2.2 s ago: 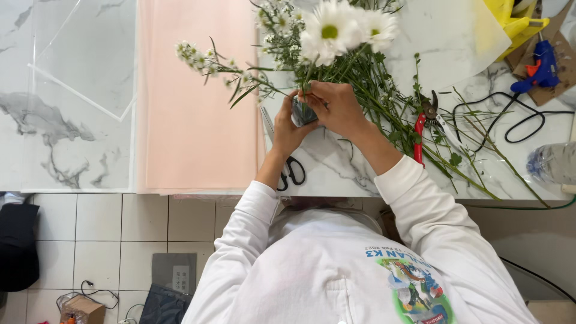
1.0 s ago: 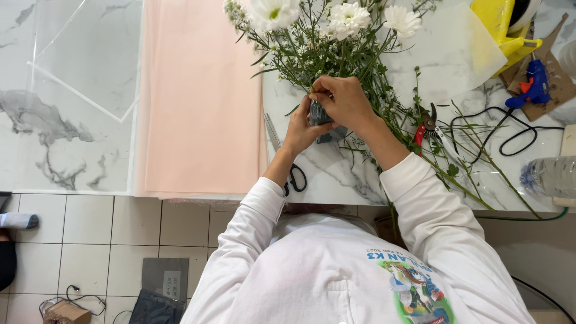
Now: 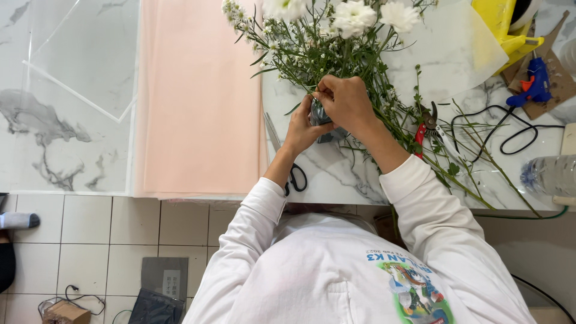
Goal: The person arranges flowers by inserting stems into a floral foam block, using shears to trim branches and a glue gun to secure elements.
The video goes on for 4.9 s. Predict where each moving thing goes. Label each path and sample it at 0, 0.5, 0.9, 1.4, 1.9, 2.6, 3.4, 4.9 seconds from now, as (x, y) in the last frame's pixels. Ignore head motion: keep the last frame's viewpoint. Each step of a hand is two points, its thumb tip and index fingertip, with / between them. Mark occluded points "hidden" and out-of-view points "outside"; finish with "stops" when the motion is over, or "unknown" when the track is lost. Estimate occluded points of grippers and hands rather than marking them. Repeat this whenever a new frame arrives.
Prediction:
white daisy stem: (296, 50) (293, 52) (281, 47) (286, 50) (287, 57) (286, 55) (288, 60) (284, 72)
right hand: (317, 91)/(319, 91) (317, 96)/(318, 94) (311, 93)/(314, 88) (310, 99)/(314, 96) (310, 101)/(312, 94) (313, 98)/(317, 98) (313, 100)/(317, 99) (317, 102)/(320, 98)

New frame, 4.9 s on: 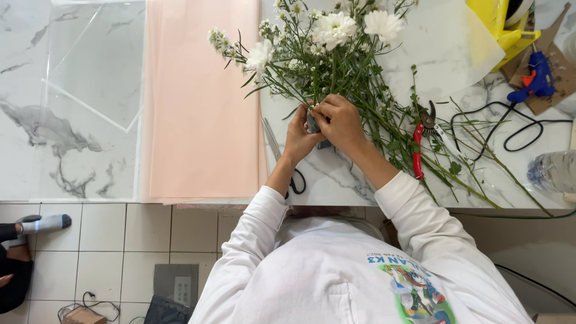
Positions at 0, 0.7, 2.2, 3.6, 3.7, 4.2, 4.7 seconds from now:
wrapped floral foam block with flowers: (314, 124) (314, 123) (298, 112) (316, 111) stops
red and white pruning shears: (428, 131) (428, 131) (428, 131) (428, 131) (432, 136) (458, 114) (465, 112)
left hand: (329, 131)/(317, 106) (328, 132)/(317, 103) (315, 122)/(299, 95) (371, 130)/(370, 122) (371, 129)/(371, 124) (366, 122)/(362, 115) (369, 120)/(374, 109)
right hand: (311, 107)/(314, 103) (307, 112)/(309, 106) (295, 103)/(292, 95) (409, 162)/(439, 117) (413, 160)/(440, 118) (437, 132)/(466, 103) (388, 106)/(387, 104)

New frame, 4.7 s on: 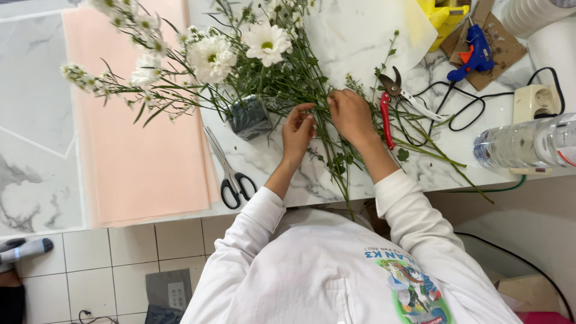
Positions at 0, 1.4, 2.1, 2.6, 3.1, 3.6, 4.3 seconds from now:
white daisy stem with side bud: hidden (341, 72) (332, 62) (347, 34) (327, 66) (349, 31) (365, 81)
left hand: (310, 116)/(313, 105) (317, 117)/(320, 100) (322, 116)/(329, 115) (333, 119)/(329, 118) (332, 121)/(330, 117) (317, 118)/(327, 120) (335, 98)/(338, 88)
right hand: (330, 99)/(330, 96) (343, 71)/(342, 70) (331, 62)/(334, 49) (346, 3)/outside (324, 71)/(322, 63) (342, 18)/(339, 8) (366, 85)/(359, 75)

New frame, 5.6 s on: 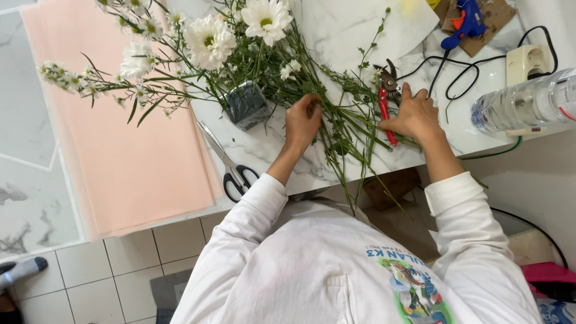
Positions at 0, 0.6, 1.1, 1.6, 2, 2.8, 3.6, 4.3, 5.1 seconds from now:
white daisy stem with side bud: (317, 104) (323, 98) (323, 91) (322, 93) (320, 91) (341, 73) (315, 94) (338, 68) (303, 81)
red and white pruning shears: (390, 95) (392, 57) (374, 132) (374, 134) (369, 122) (368, 95) stops
left hand: (316, 105)/(317, 97) (326, 94)/(324, 108) (326, 84)/(331, 89) (323, 85)/(330, 94) (319, 85)/(329, 95) (336, 119)/(335, 125) (318, 96)/(322, 97) (316, 108)/(320, 108) (297, 110)/(296, 89)
right hand: (377, 127)/(408, 87) (380, 90)/(406, 49) (382, 133)/(376, 140) (376, 133)/(379, 144) (359, 130)/(365, 115) (340, 104)/(339, 109) (322, 123)/(320, 126) (311, 94)/(313, 106) (298, 106)/(295, 112)

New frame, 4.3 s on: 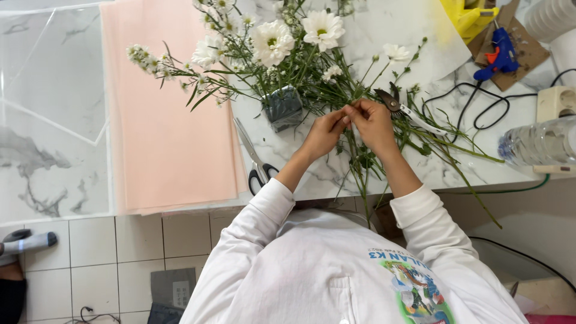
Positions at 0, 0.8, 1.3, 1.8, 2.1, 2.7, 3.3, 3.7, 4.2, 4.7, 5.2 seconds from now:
white daisy stem with side bud: (373, 83) (340, 90) (334, 107) (279, 63) (266, 55) (272, 53) (223, 82) (218, 90) (217, 83) (234, 81) (231, 78)
left hand: (347, 119)/(350, 119) (331, 116)/(333, 97) (295, 139)/(260, 128) (297, 118)/(269, 92) (298, 117)/(270, 90) (296, 117)/(272, 93) (295, 117)/(272, 92) (294, 119)/(274, 94) (294, 117)/(275, 97) (293, 117)/(276, 98) (296, 117)/(274, 92)
right hand: (346, 103)/(345, 116) (331, 114)/(327, 119) (321, 125)/(313, 123) (275, 98)/(271, 85) (271, 88)/(262, 81) (264, 94)/(258, 91) (258, 95)/(253, 97) (258, 98)/(252, 99) (266, 100)/(267, 101) stops

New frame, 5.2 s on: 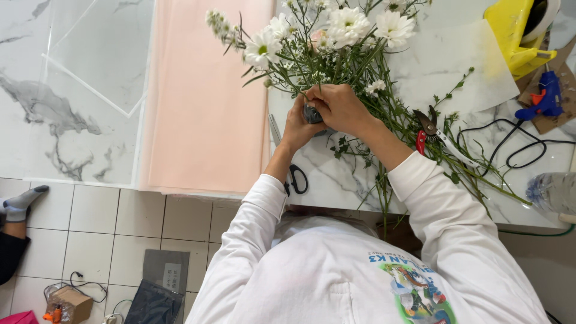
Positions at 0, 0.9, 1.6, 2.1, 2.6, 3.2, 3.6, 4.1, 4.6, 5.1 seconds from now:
wrapped floral foam block with flowers: (312, 115) (314, 114) (314, 115) (313, 115) (313, 114) (314, 114) (314, 115) (317, 113) (319, 109) (327, 111)
white daisy stem with side bud: (280, 72) (288, 73) (280, 88) (286, 83) (287, 82) (290, 84) (286, 85) (292, 88) (283, 96) (283, 96)
left hand: (332, 122)/(314, 94) (330, 121)/(315, 91) (333, 123)/(317, 93) (328, 123)/(315, 95) (329, 121)/(315, 92) (330, 121)/(316, 94) (331, 122)/(319, 95) (331, 124)/(319, 94) (324, 127)/(309, 95) (334, 140)/(321, 136)
right hand: (312, 98)/(308, 99) (311, 99)/(309, 95) (316, 105)/(311, 103) (312, 105)/(313, 104) (320, 97)/(316, 94) (315, 105)/(315, 103) (313, 102)/(316, 101) (313, 110)/(314, 106) (321, 121)/(319, 117) (412, 141)/(412, 136)

